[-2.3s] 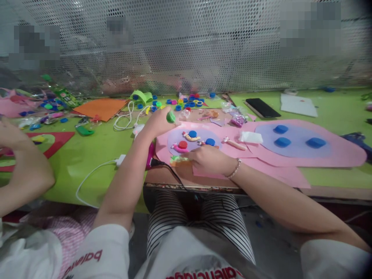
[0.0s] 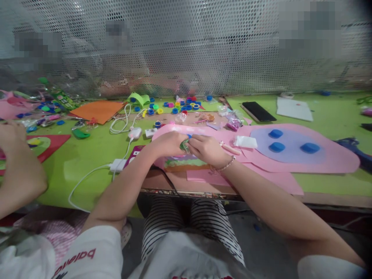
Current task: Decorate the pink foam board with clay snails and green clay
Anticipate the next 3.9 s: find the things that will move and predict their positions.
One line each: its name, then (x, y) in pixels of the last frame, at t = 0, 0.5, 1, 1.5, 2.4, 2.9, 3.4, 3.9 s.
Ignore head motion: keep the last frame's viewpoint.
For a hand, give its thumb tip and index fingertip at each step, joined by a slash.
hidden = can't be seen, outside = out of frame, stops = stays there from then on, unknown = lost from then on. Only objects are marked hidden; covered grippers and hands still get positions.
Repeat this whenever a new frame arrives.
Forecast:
small tub of green clay: (184, 144) (183, 144) (183, 144) (174, 131) (156, 111) (157, 113) (159, 114) (160, 115)
left hand: (187, 152)/(183, 149) (185, 151)/(184, 148) (184, 152)/(182, 148) (180, 139)/(177, 133) (168, 115)/(156, 116) (168, 118)/(156, 117) (169, 119)/(159, 118) (170, 120)/(159, 118)
right hand: (187, 145)/(190, 150) (190, 144)/(190, 148) (187, 144)/(188, 148) (194, 129)/(197, 132) (179, 148)/(193, 155) (179, 152)/(177, 152) (179, 155)/(174, 147) (180, 156)/(176, 149)

